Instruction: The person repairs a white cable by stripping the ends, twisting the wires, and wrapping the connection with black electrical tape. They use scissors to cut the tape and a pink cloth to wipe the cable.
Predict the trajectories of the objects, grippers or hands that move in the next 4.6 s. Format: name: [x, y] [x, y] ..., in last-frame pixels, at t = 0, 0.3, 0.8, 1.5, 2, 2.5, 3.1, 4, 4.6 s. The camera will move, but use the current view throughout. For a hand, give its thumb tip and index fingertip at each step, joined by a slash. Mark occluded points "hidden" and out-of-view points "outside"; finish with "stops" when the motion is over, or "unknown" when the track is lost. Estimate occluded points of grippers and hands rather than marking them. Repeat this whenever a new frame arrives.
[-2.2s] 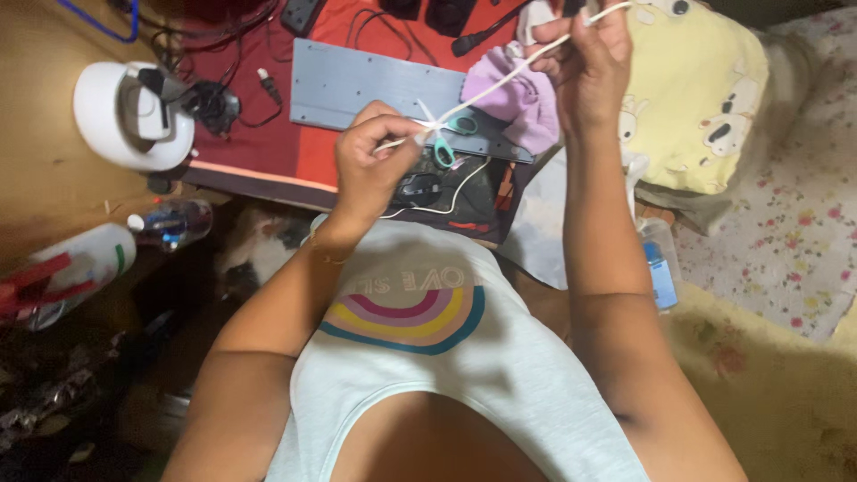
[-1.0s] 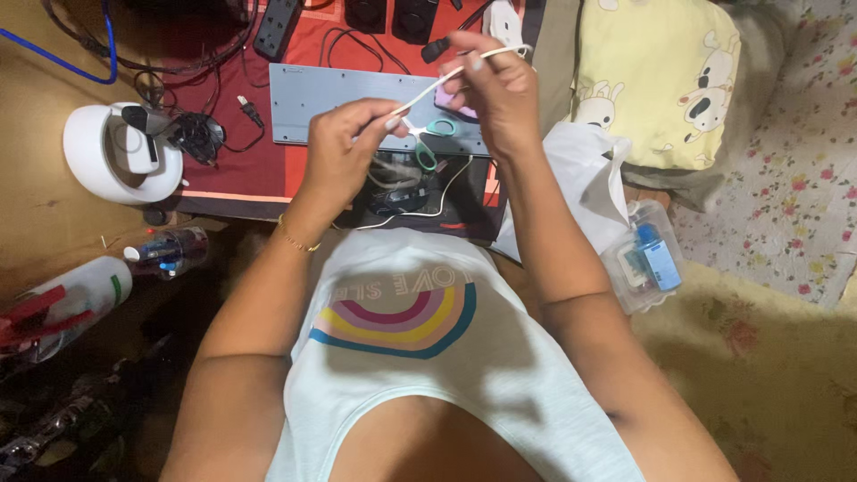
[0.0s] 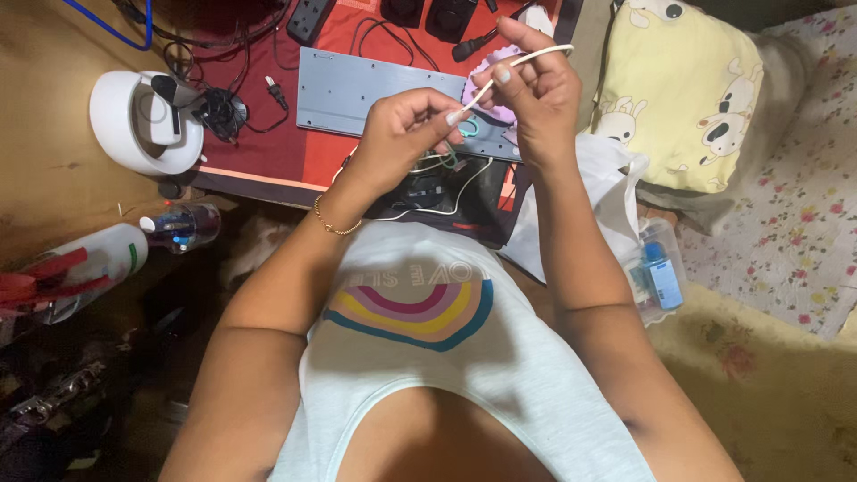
white cable: [455, 116] [446, 115] [397, 68] [374, 126] [373, 112] [452, 143] [456, 152] [449, 153] [444, 150]
roll of black electrical tape: hidden hidden hidden [428, 168] [418, 164] [465, 168] [471, 163] [471, 155] [466, 155]
left hand: [454, 117]/[464, 116] [440, 122]/[449, 122] [385, 78]/[395, 79] [328, 55]/[334, 63] [375, 114]/[382, 100] [446, 155]/[457, 139] [452, 167]/[459, 149] [457, 169]/[450, 151] [454, 169]/[445, 150]
right hand: [498, 69]/[505, 26] [480, 74]/[489, 28] [482, 76]/[465, 57] [440, 172]/[439, 156] [424, 177]/[426, 160] [466, 192]/[480, 174] [487, 175]/[489, 170] [459, 181]/[475, 170] [484, 172]/[479, 158]

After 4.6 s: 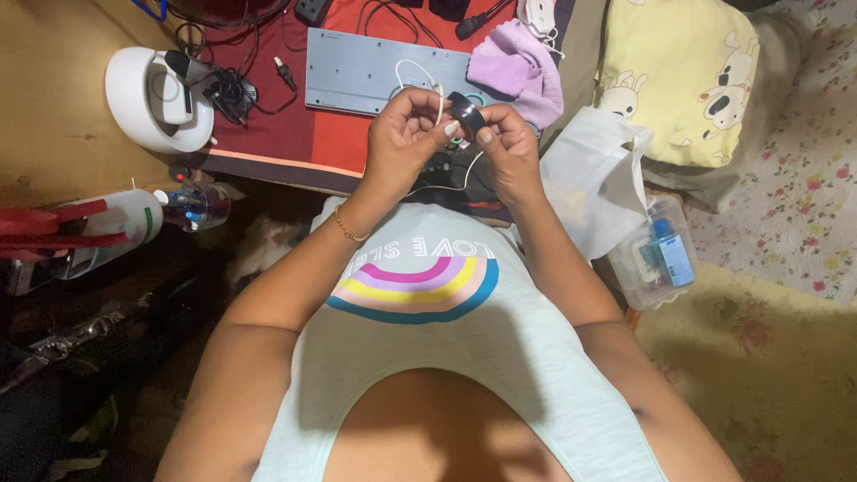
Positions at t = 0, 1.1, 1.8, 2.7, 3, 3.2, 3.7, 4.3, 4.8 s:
roll of black electrical tape: [463, 114] [464, 110] [455, 125] [456, 132] [460, 132] [457, 134] [456, 138] [452, 140] hidden
right hand: [481, 131]/[476, 120] [465, 142]/[469, 127] [463, 146]/[463, 108] [468, 124]/[469, 120] [457, 118]/[461, 118] [456, 122]/[459, 122] [458, 121]/[460, 123] [452, 125]/[453, 121] [450, 124]/[450, 106]

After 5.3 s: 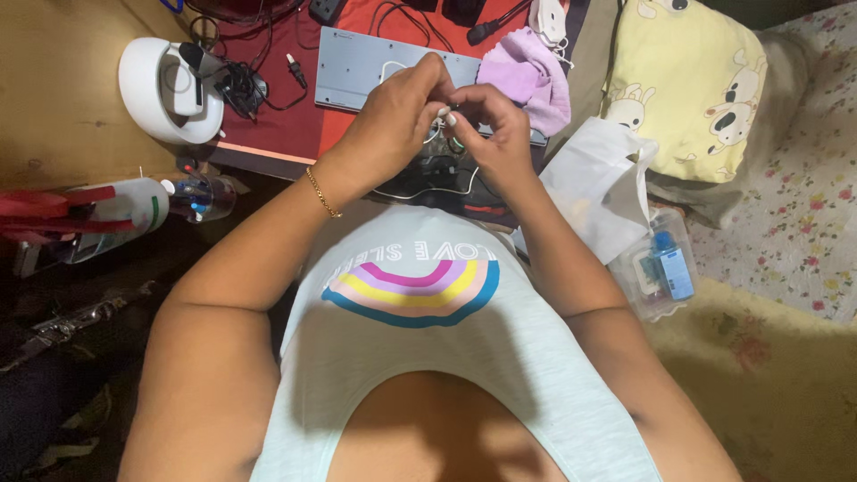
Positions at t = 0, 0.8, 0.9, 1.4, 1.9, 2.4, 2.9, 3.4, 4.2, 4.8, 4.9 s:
white cable: [445, 114] [455, 89] [459, 87] [454, 82] [447, 88] [436, 107] [435, 107] [431, 111] [420, 110] [436, 105] [436, 105]
roll of black electrical tape: hidden hidden hidden [451, 86] [436, 103] [437, 68] [444, 60] [441, 67] [440, 122] [436, 98] [434, 100]
left hand: [441, 106]/[437, 87] [434, 109]/[458, 92] [429, 107]/[457, 88] [432, 84]/[436, 76] [429, 89]/[428, 85] [432, 97]/[432, 94] [429, 99]/[423, 95] [421, 94]/[419, 94] [421, 92]/[426, 97] [431, 105]/[430, 109] [430, 105]/[430, 109]
right hand: [448, 116]/[452, 98] [459, 96]/[465, 88] [458, 96]/[464, 87] [447, 101]/[471, 58] [461, 86]/[456, 88] [445, 64]/[445, 81] [443, 62]/[444, 70] [448, 91]/[445, 91] [462, 109]/[438, 131] [431, 126]/[436, 113] [438, 131]/[438, 120]

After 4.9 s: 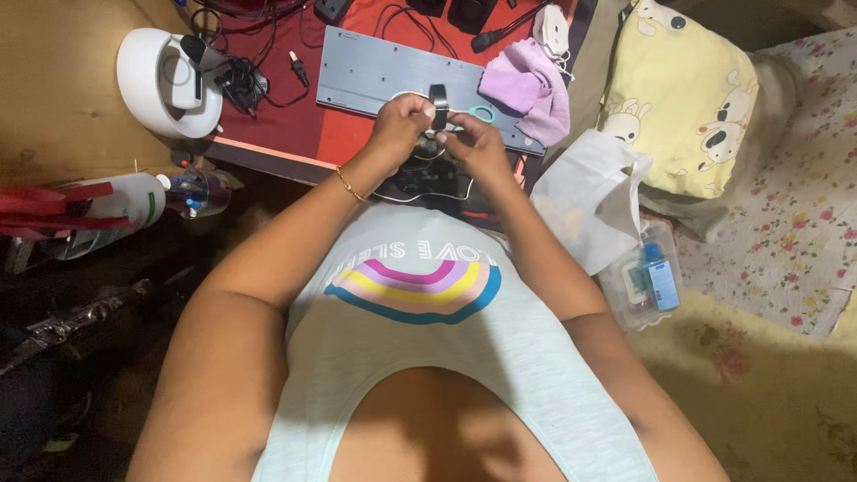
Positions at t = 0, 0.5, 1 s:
white cable: [439, 112] [435, 123] [436, 129]
roll of black electrical tape: [438, 107] [445, 117] [451, 86]
right hand: [441, 137]/[441, 127] [450, 99]/[448, 110] [452, 96]/[452, 96]

